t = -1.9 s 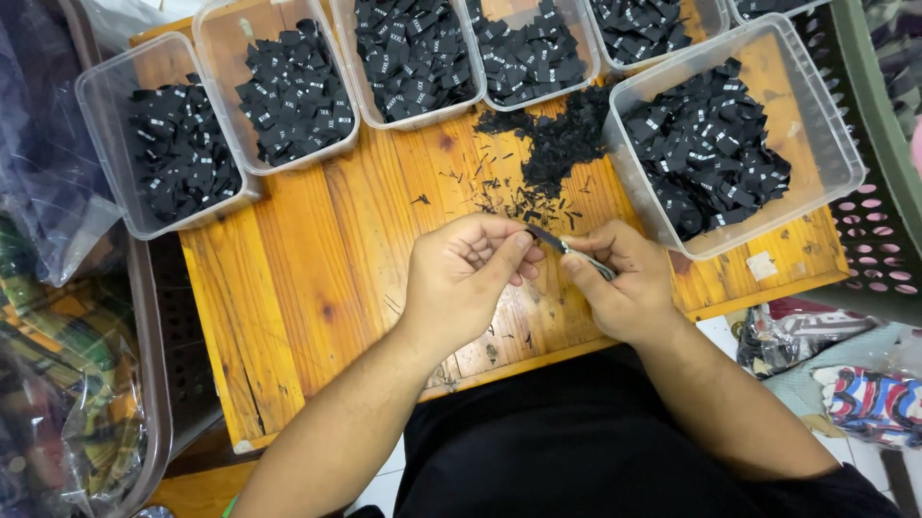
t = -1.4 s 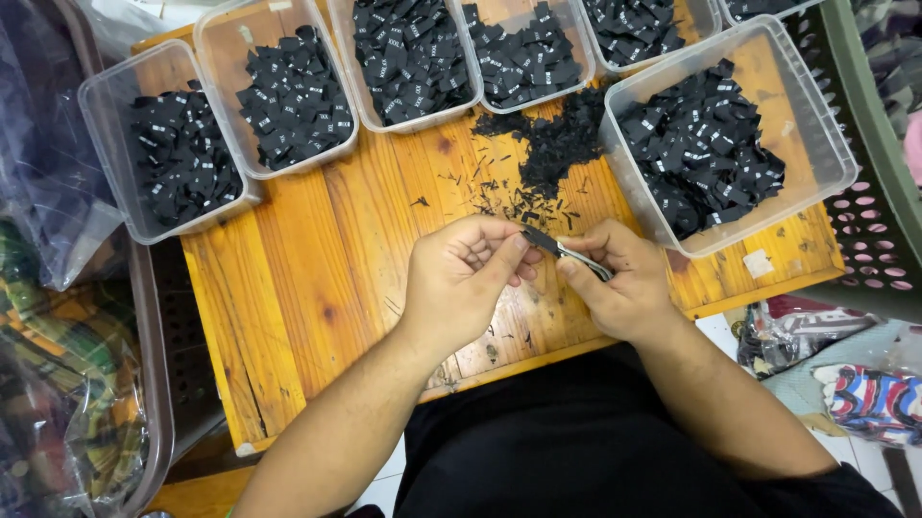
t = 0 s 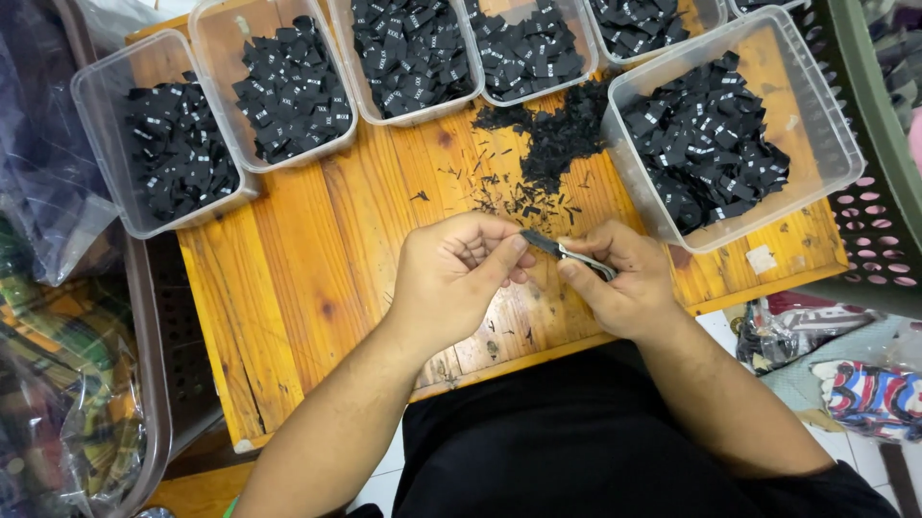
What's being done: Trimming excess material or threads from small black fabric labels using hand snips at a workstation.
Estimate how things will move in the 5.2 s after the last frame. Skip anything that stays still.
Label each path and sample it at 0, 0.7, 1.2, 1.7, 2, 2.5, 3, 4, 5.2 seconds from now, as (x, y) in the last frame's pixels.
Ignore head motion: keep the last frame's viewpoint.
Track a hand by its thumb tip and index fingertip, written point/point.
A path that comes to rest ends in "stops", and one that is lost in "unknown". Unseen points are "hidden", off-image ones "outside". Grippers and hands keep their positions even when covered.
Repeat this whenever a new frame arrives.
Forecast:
left hand: (520, 242)/(527, 238) (515, 234)/(524, 231) (512, 232)/(518, 190) (521, 232)/(522, 202) (521, 231)/(524, 213) (510, 228)/(519, 209) (515, 232)/(525, 225) (517, 235)/(524, 231) (519, 240)/(527, 241)
right hand: (565, 256)/(566, 246) (570, 251)/(568, 236) (577, 246)/(574, 229) (578, 252)/(575, 235) (579, 253)/(574, 238) (576, 247)/(573, 234) (568, 249)/(569, 237) stops

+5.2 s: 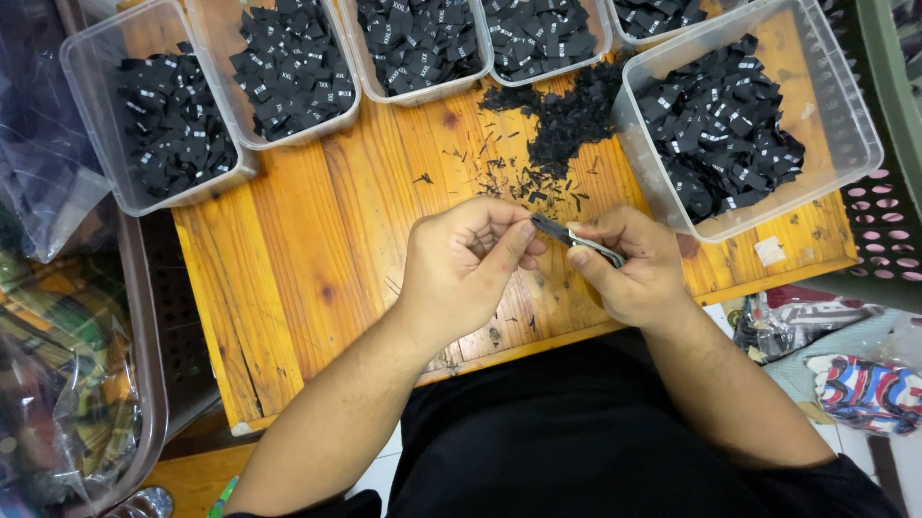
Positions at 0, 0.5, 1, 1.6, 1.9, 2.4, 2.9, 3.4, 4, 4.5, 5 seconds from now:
left hand: (528, 224)/(537, 226) (528, 229)/(538, 233) (528, 231)/(538, 235) (528, 231)/(539, 234) (530, 232)/(541, 239) (526, 233)/(536, 237) (530, 233)/(538, 240) (528, 236)/(538, 243) (530, 237)/(538, 245) (529, 236)/(540, 243) (524, 224)/(536, 206)
right hand: (571, 245)/(575, 229) (571, 248)/(574, 232) (572, 248)/(573, 233) (576, 242)/(572, 223) (574, 244)/(569, 226) (573, 247)/(572, 232) (578, 246)/(575, 233) (577, 244)/(576, 229) (574, 250)/(576, 239) (580, 246)/(575, 234) (593, 237)/(585, 212)

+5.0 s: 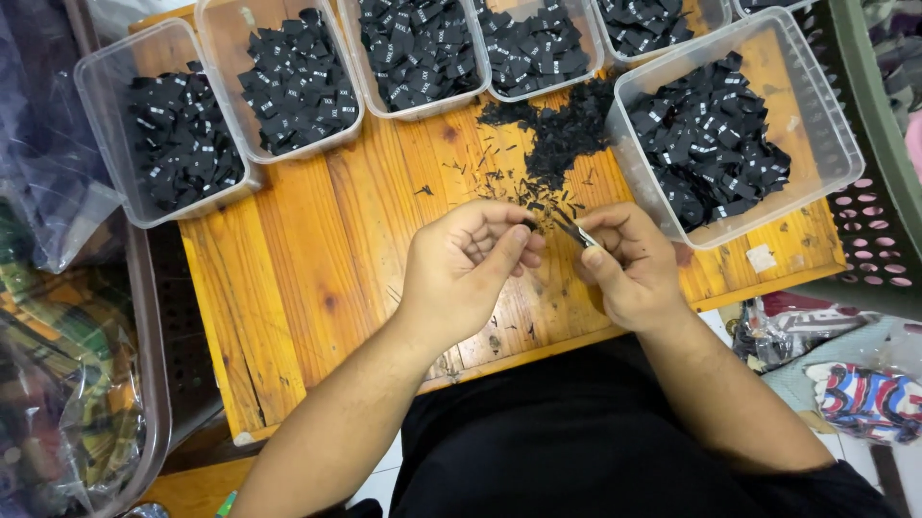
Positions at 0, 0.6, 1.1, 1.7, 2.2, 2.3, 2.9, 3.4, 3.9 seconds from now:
black and silver thread snips: (583, 236) (598, 243) (612, 234) (607, 252) (592, 233) (585, 236) (562, 244) stops
small black fabric label: (529, 224) (549, 248) (546, 244) (556, 255) (545, 234) (544, 233) (533, 229) stops
left hand: (522, 232)/(532, 215) (543, 256)/(546, 197) (538, 254)/(542, 195) (552, 262)/(559, 226) (543, 239)/(549, 233) (535, 232)/(540, 225) (529, 232)/(532, 229) (533, 236)/(534, 232) (532, 237)/(536, 236)
right hand: (588, 245)/(580, 221) (558, 259)/(557, 228) (571, 226)/(571, 235) (560, 249)/(563, 242) (608, 237)/(570, 235) (592, 242)/(562, 246) (570, 247)/(544, 255) stops

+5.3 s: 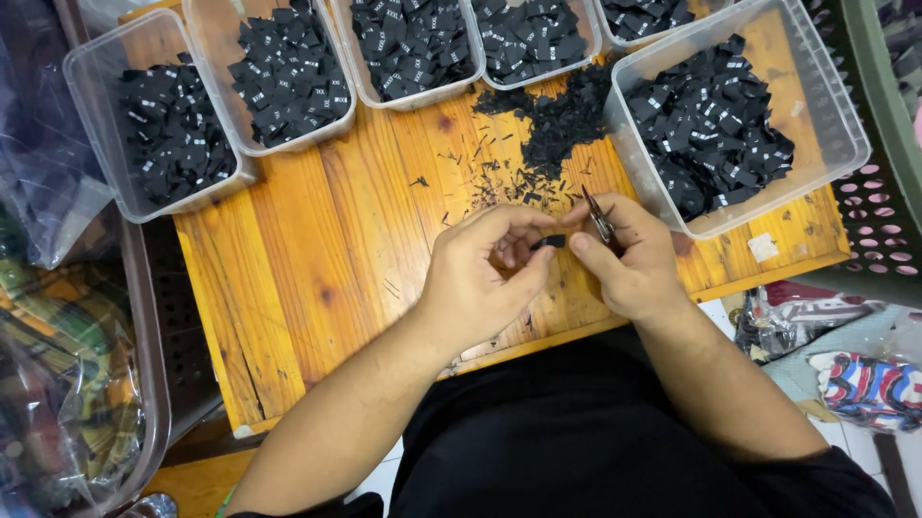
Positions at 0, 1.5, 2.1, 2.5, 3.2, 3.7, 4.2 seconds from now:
black and silver thread snips: (604, 227) (598, 229) (560, 232) (557, 234) (557, 234) (556, 236) (572, 216)
small black fabric label: (553, 242) (552, 229) (527, 216) stops
left hand: (550, 248)/(553, 221) (543, 233)/(553, 229) (521, 222)/(526, 216) (526, 225)/(529, 222) (525, 226)/(528, 225) (525, 227)/(529, 229) (521, 227)/(528, 220)
right hand: (568, 229)/(563, 214) (564, 229)/(559, 223) (563, 239)/(550, 247) (562, 234)/(549, 250) (564, 238)/(550, 256) (562, 237)/(552, 259) (580, 218)/(557, 249)

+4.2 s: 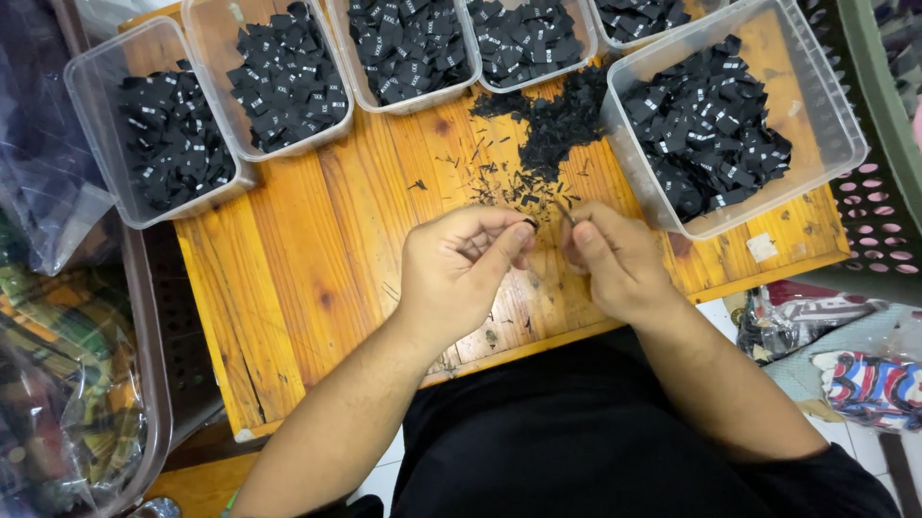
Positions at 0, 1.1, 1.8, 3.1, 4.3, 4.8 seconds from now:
black and silver thread snips: (571, 219) (579, 211) (575, 212) (740, 154) (776, 118) (762, 118)
small black fabric label: (530, 223) (523, 213) (402, 121) hidden hidden hidden
left hand: (519, 230)/(526, 223) (510, 220)/(523, 202) (400, 141)/(384, 113) (547, 202)/(556, 178) (558, 221)/(570, 204) (551, 210)/(560, 196)
right hand: (578, 221)/(556, 252) (594, 214)/(563, 234) (591, 215)/(562, 236) (744, 173)/(744, 156) (735, 129)/(752, 141) (702, 130)/(709, 136)

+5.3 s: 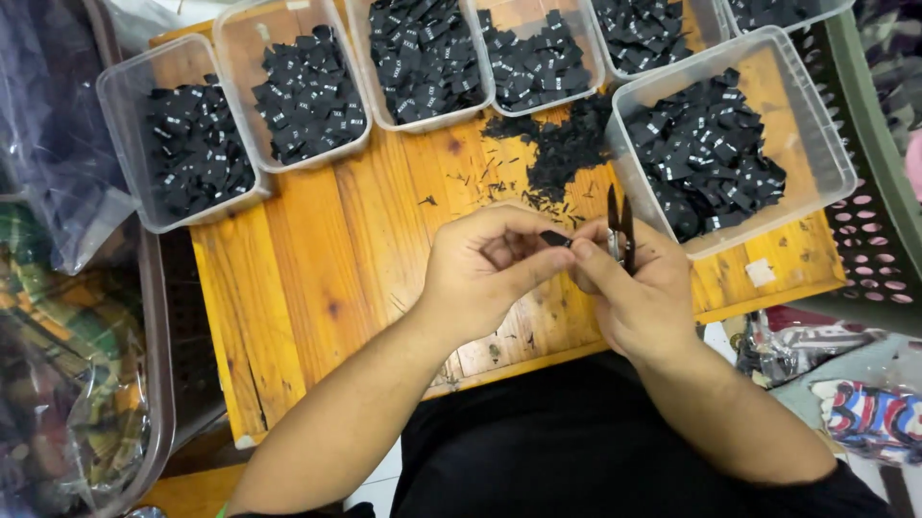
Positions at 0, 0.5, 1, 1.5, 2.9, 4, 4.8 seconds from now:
black and silver thread snips: (621, 236) (596, 234) (600, 240) (607, 240) (557, 242) (570, 249) (564, 240)
small black fabric label: (556, 239) (541, 221) (555, 237) (559, 236) (530, 222) (547, 240) (546, 233)
left hand: (572, 261)/(564, 231) (536, 219)/(538, 207) (546, 236)/(539, 221) (555, 243)/(560, 234) (525, 228)/(518, 211) (540, 243)/(538, 223) (541, 240)/(544, 221)
right hand: (574, 242)/(576, 235) (562, 238)/(556, 235) (567, 243)/(565, 231) (564, 240)/(571, 229) (552, 251)/(534, 245) (556, 245)/(545, 238) (565, 241)/(544, 247)

